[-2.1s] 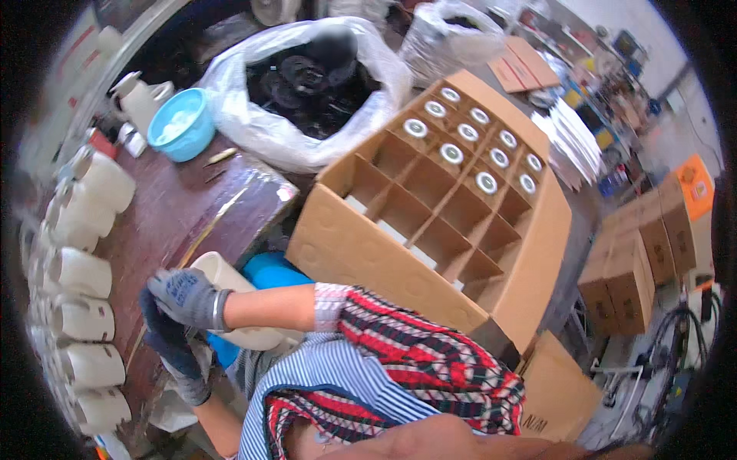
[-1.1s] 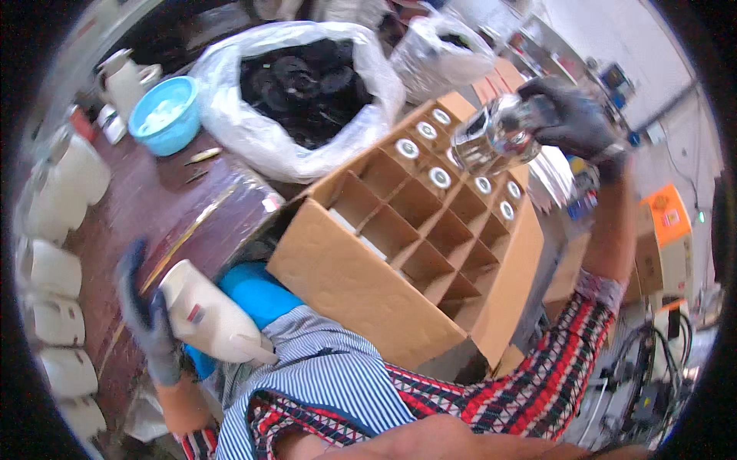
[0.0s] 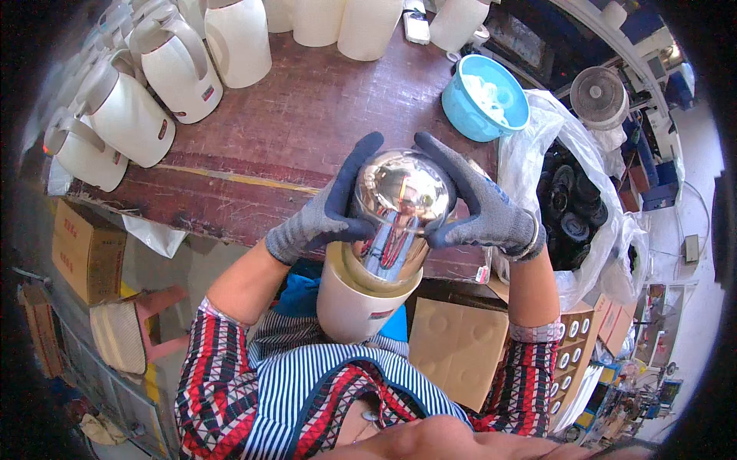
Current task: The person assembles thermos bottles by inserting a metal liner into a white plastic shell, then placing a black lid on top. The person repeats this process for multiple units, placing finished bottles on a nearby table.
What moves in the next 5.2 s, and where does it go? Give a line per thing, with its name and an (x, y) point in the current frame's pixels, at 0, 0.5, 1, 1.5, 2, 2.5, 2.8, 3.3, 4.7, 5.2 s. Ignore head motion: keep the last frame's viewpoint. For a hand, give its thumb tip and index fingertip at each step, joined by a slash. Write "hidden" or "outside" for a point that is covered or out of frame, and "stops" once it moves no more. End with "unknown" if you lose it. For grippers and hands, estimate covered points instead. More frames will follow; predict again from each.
white thermos jug shell: (362, 293) (362, 293) (348, 291) (358, 281) (360, 280) (363, 278) (368, 277) (370, 280) (369, 291) (369, 291)
shiny silver liner: (397, 210) (387, 221) (377, 234) (374, 249) (372, 259) (374, 258) (380, 262) (370, 274) (377, 266) (377, 266)
black round lid: hidden hidden hidden hidden hidden hidden hidden hidden (447, 169) (402, 173)
left hand: (379, 241)/(372, 134) (373, 221)/(371, 150) (362, 259)/(401, 195) (356, 284)/(362, 214) (356, 291)/(367, 215) (353, 300)/(368, 217) (352, 302)/(368, 220) (344, 304)/(358, 227) (420, 159)/(446, 150) (389, 174)/(411, 146)
right hand: (430, 249)/(423, 138) (411, 218)/(432, 154) (412, 286)/(399, 194) (391, 286)/(381, 219) (389, 292)/(369, 236) (389, 301)/(366, 241) (401, 295)/(364, 252) (375, 306)/(352, 264) (461, 225)/(449, 212) (411, 209)/(408, 144)

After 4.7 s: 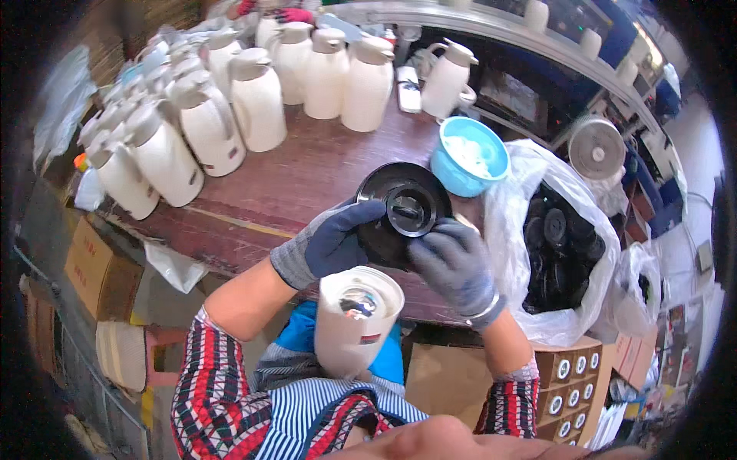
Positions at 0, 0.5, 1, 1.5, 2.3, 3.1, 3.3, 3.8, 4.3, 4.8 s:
white thermos jug shell: (355, 323) (355, 323) (355, 323) (344, 335) (343, 332) (337, 327) (342, 329) (338, 332) stops
black round lid: (403, 213) (359, 217) (366, 268) (355, 297) (353, 293) (352, 296) (357, 298) (350, 296) (348, 300) (347, 305)
left hand: (376, 205)/(403, 199) (343, 215)/(370, 197) (346, 298)/(369, 251) (343, 331)/(350, 297) (347, 333)/(353, 309) (333, 270)/(354, 265) (321, 252)/(338, 241) (324, 277)/(344, 264) (316, 277)/(335, 263) (313, 283)/(332, 268)
right hand: (424, 261)/(407, 248) (373, 248)/(360, 193) (423, 261)/(420, 235) (384, 328)/(384, 283) (392, 319)/(375, 297) (345, 369)/(348, 324) (351, 369)/(356, 324) (346, 364)/(351, 325) (358, 359)/(361, 323) (364, 349)/(367, 318)

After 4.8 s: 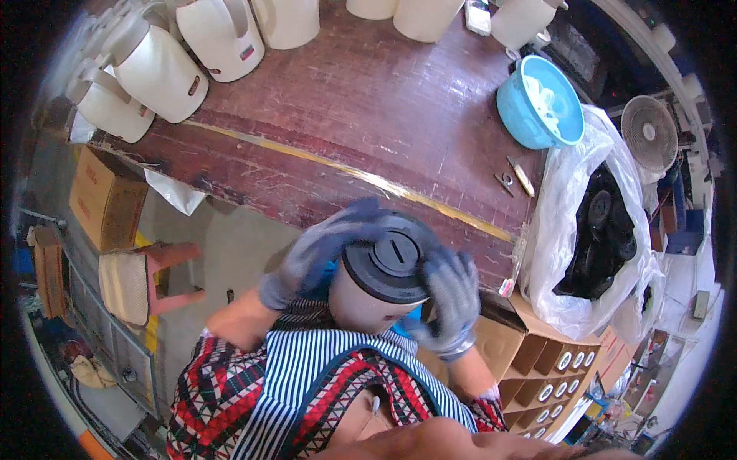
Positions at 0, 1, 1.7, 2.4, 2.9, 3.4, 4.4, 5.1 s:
white thermos jug shell: (371, 290) (369, 290) (366, 284) (362, 289) (383, 287) (387, 291) (374, 285) (375, 279)
black round lid: (391, 258) (397, 250) (400, 249) (391, 254) (403, 253) (410, 260) (397, 251) (393, 249)
left hand: (353, 221)/(379, 203) (359, 233)/(377, 204) (367, 244)/(383, 207) (363, 257)/(391, 240) (370, 255)/(395, 230) (412, 215)/(431, 234) (375, 219)/(402, 215) (381, 193)/(414, 193)
right hand: (401, 315)/(413, 279) (395, 312)/(414, 258) (420, 303)/(433, 264) (397, 322)/(401, 272) (417, 318)/(414, 272) (348, 317)/(364, 272) (388, 325)/(400, 274) (414, 286)/(423, 241)

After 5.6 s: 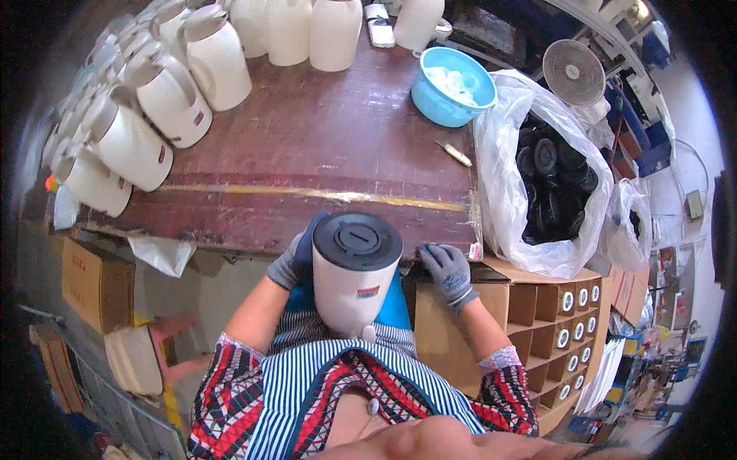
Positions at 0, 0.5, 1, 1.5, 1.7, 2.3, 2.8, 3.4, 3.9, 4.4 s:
white thermos jug shell: (351, 282) (358, 291) (353, 321) (372, 333) (370, 328) (301, 278) (327, 273) (300, 142) (301, 129) (148, 155)
black round lid: (357, 239) (380, 258) (393, 313) (425, 337) (426, 315) (289, 213) (328, 204) hidden hidden hidden
small metal key tool: (424, 247) (382, 259) (389, 311) (424, 336) (432, 306) (419, 187) stops
left hand: (328, 222)/(352, 224) (347, 220)/(377, 225) (356, 261)/(383, 252) (359, 303)/(368, 287) (363, 317)/(364, 282) (230, 198)/(247, 221) (278, 252)/(276, 221) (286, 131)/(272, 89) (314, 51)/(309, 45) (98, 195)/(90, 208)
right hand: (424, 270)/(419, 247) (393, 260)/(389, 238) (402, 321)/(395, 297) (428, 333)/(442, 332) (427, 303)/(439, 300) (413, 181)/(423, 170) (370, 274)/(378, 250) (349, 171)/(343, 160) (352, 117)/(362, 106) (171, 141)/(182, 131)

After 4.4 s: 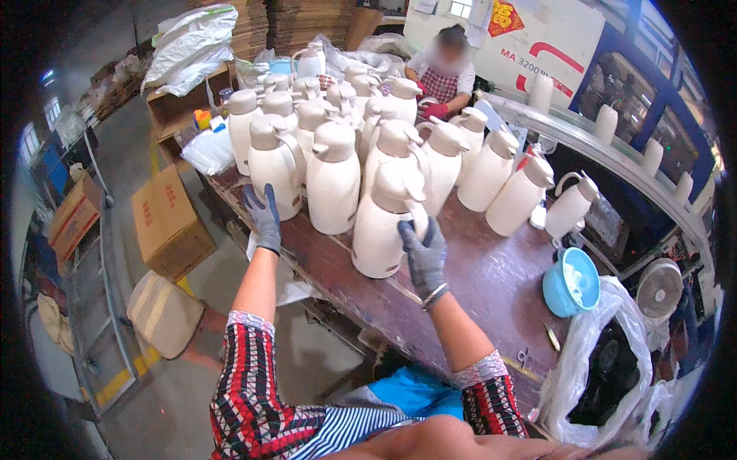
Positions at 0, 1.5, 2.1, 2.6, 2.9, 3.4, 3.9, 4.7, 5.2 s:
white thermos jug shell: (386, 222) (418, 174) (418, 174) (418, 174) (396, 164) (377, 172) stops
white thermos jug shell: (441, 169) (441, 169) (441, 169) (441, 169) (444, 204) (507, 300) (521, 430) (507, 447) (451, 398)
white thermos jug with handle: (274, 170) (287, 188) stops
left hand: (271, 186)/(250, 185) (298, 217)/(260, 203) (408, 224)/(387, 189) (390, 194)/(377, 173) (400, 173)/(397, 162) (419, 221)/(432, 196) (489, 379)/(520, 336) (457, 419)/(485, 377) (461, 339)/(460, 339)
right hand: (402, 224)/(410, 223) (373, 267)/(381, 239) (478, 224)/(486, 213) (448, 212)/(474, 192) (427, 189)/(442, 154) (521, 295)/(532, 268) (568, 362)/(567, 341) (517, 425)/(527, 399) unknown

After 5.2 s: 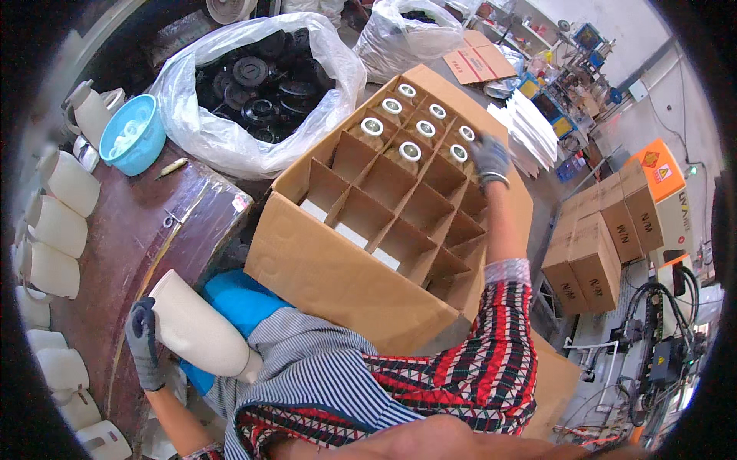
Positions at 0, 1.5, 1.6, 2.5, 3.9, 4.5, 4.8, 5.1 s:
white thermos jug shell: (198, 328) (178, 330) (178, 330) (178, 330) (176, 328) (175, 320) stops
shiny silver liner: (480, 159) (95, 279) (96, 280) (118, 302) (151, 311) (168, 305) (175, 304) (181, 308)
left hand: (147, 309)/(150, 306) (76, 266)/(92, 232) (82, 263)/(97, 231) (141, 309)/(130, 268) (155, 324)/(154, 292) (159, 323)/(155, 295) stops
right hand: (465, 143)/(473, 131) (140, 239)/(137, 215) (139, 221)/(139, 199) (156, 300)/(129, 255) (186, 305)/(165, 296) (186, 310)/(178, 287) (192, 306)/(180, 297) (195, 319)/(187, 293)

